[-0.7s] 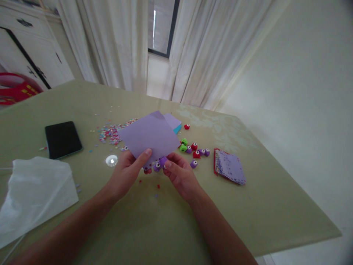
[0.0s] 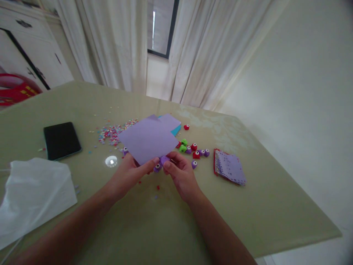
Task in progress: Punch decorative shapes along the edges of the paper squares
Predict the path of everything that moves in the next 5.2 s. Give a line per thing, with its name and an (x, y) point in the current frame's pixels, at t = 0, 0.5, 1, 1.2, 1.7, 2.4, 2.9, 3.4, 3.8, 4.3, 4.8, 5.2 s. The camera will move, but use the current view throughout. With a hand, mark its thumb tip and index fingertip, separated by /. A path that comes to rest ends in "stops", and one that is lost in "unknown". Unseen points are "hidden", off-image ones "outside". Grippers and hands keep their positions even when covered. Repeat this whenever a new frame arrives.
lavender paper square: (148, 139) (150, 143) (149, 143) (152, 145) (151, 147) (149, 146) (149, 147) (152, 148) (155, 140) (154, 134) (152, 138) (151, 137)
purple craft punch: (164, 160) (167, 159) (168, 159) (167, 162) (167, 164) (167, 163) (175, 159) (172, 162) (172, 162) hidden hidden hidden
purple craft punch: (194, 164) (194, 164) (194, 164) (194, 164) (194, 164) (194, 164) (194, 164) (194, 164) (194, 164) (179, 161) (170, 165) (168, 165)
left hand: (161, 159)/(151, 168) (162, 162)/(157, 161) (163, 162)/(160, 156) (163, 164)/(161, 156) (164, 164)/(161, 152) (162, 164)/(161, 153) (162, 167)/(158, 159) (160, 160)/(156, 162) (161, 159)/(155, 159) (155, 149)/(152, 153) (159, 153)/(155, 156) (161, 156)/(157, 156)
right hand: (163, 163)/(165, 158) (168, 157)/(167, 160) (168, 158)/(167, 161) (164, 160)/(163, 163) (162, 161)/(163, 165) (164, 160)/(164, 163) (169, 157)/(169, 161) (190, 148)/(189, 150) (190, 167)/(189, 162) (166, 166)/(173, 156) (157, 172)/(160, 161) (156, 173)/(160, 160)

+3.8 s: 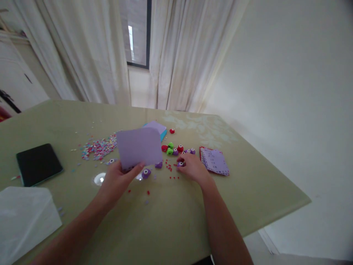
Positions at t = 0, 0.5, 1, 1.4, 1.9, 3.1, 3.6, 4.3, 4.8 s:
lavender paper square: (140, 147) (138, 142) (136, 146) (136, 145) (136, 147) (141, 148) (140, 149) (133, 143) (141, 149)
purple craft punch: (181, 163) (161, 162) (153, 167) (151, 168) (150, 168) (150, 164) (150, 164) (160, 162) (156, 170)
left hand: (147, 164)/(142, 165) (139, 155)/(138, 160) (144, 159)/(142, 162) (146, 161)/(144, 162) (146, 163)/(143, 164) (149, 163)/(145, 171) (148, 163)/(145, 170) (141, 159)/(139, 165) (146, 162)/(141, 165)
right hand: (179, 168)/(177, 163) (153, 169)/(159, 159) (143, 176)/(147, 166) (143, 177)/(146, 166) (141, 178)/(146, 167) (149, 162)/(150, 168) (150, 161)/(151, 169) (151, 166)/(157, 163) (175, 154)/(174, 148)

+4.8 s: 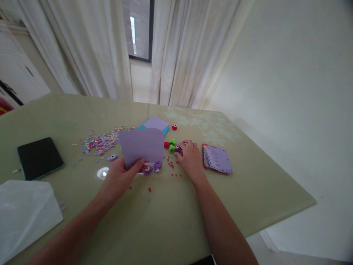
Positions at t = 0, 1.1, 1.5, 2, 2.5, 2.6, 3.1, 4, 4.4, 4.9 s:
purple craft punch: (179, 149) (153, 164) (153, 161) (153, 159) (153, 160) (153, 160) (154, 161) (154, 162) (155, 162) (157, 161)
left hand: (148, 159)/(142, 161) (145, 157)/(142, 161) (145, 157)/(143, 163) (146, 158)/(144, 163) (148, 161)/(147, 167) (148, 161)/(148, 168) (150, 162)/(148, 169) (150, 162)/(148, 169) (151, 162)/(149, 168) (148, 160)/(147, 166)
right hand: (177, 151)/(176, 145) (146, 172)/(155, 151) (148, 166)/(152, 160) (150, 163)/(152, 157) (150, 161)/(152, 162) (150, 160)/(152, 163) (152, 159)/(153, 165) (152, 159)/(152, 165) (151, 160)/(152, 166) (157, 155)/(157, 162)

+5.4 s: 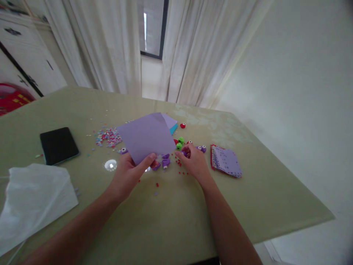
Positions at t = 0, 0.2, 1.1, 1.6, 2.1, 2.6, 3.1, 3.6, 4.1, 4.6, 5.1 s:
lavender paper square: (147, 137) (147, 137) (143, 136) (150, 140) (149, 136) (139, 131) (136, 129) (142, 133) (146, 137) (145, 136) (148, 139)
green craft punch: (179, 146) (179, 146) (179, 146) (178, 148) (181, 146) (172, 150) (175, 155) (162, 157) stops
red craft punch: (176, 142) (176, 142) (176, 142) (176, 142) (176, 142) (176, 142) (178, 145) (187, 144) stops
left hand: (156, 154)/(153, 162) (155, 154)/(153, 163) (148, 149)/(144, 159) (153, 152)/(148, 161) (156, 152)/(152, 155) (149, 148)/(146, 151) (148, 147)/(145, 150) (149, 149)/(147, 154) (154, 152)/(151, 156) (154, 152)/(150, 155) (156, 154)/(153, 157)
right hand: (176, 152)/(180, 151) (179, 153)/(181, 154) (175, 158)/(176, 152) (177, 152)/(173, 142) (176, 146)/(176, 142) (167, 151)/(168, 146) (171, 155)/(168, 147) (155, 161)/(158, 150) (152, 167)/(159, 154) (151, 167)/(160, 156) (166, 152)/(164, 157)

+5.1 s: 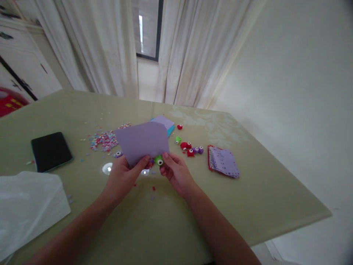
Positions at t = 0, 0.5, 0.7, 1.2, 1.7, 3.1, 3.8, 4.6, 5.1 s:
lavender paper square: (143, 142) (142, 142) (144, 143) (144, 143) (146, 144) (144, 137) (143, 137) (143, 135) (158, 144)
green craft punch: (159, 160) (161, 159) (160, 160) (160, 159) (161, 159) (169, 154) (168, 160) (165, 160) hidden
left hand: (152, 157)/(149, 161) (153, 157)/(150, 162) (153, 158)/(151, 163) (153, 159)/(151, 166) (154, 160)/(152, 168) (152, 157)/(149, 160) (149, 157)/(146, 161) (149, 155)/(146, 160) (156, 159)/(151, 162)
right hand: (161, 155)/(160, 159) (165, 151)/(163, 157) (159, 156)/(161, 162) (156, 159)/(157, 161) (159, 156)/(160, 161) (170, 150)/(169, 150) (168, 152)/(166, 158) (163, 163)/(163, 155) (168, 151)/(171, 152)

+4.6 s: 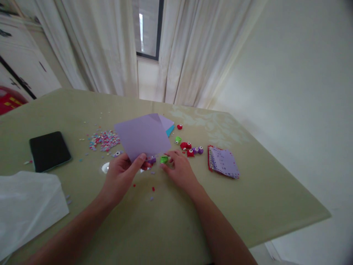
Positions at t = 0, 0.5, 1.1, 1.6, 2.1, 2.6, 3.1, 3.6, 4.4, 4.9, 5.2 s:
lavender paper square: (143, 135) (158, 144) (152, 142) (155, 140) (152, 143) (145, 136) (146, 136) (133, 132) (146, 139) (142, 137) (132, 138)
red craft punch: (190, 153) (190, 153) (190, 153) (190, 153) (190, 153) (186, 153) (179, 148) (169, 153) (155, 165) stops
left hand: (149, 155)/(146, 161) (156, 159)/(151, 163) (160, 161)/(156, 168) (156, 158)/(153, 162) (159, 161)/(156, 167) (150, 155)/(148, 158) (149, 154)/(145, 153) (142, 150)/(134, 153) (145, 153)/(139, 146) (145, 154)/(137, 155) (147, 155)/(142, 154)
right hand: (163, 164)/(162, 155) (168, 151)/(171, 153) (164, 154)/(166, 158) (165, 153)/(168, 155) (168, 149)/(167, 153) (182, 154)/(182, 151) (172, 150)/(173, 144) (160, 158)/(162, 148) (147, 169)/(150, 164) (145, 174)/(151, 163) (147, 173)/(153, 162)

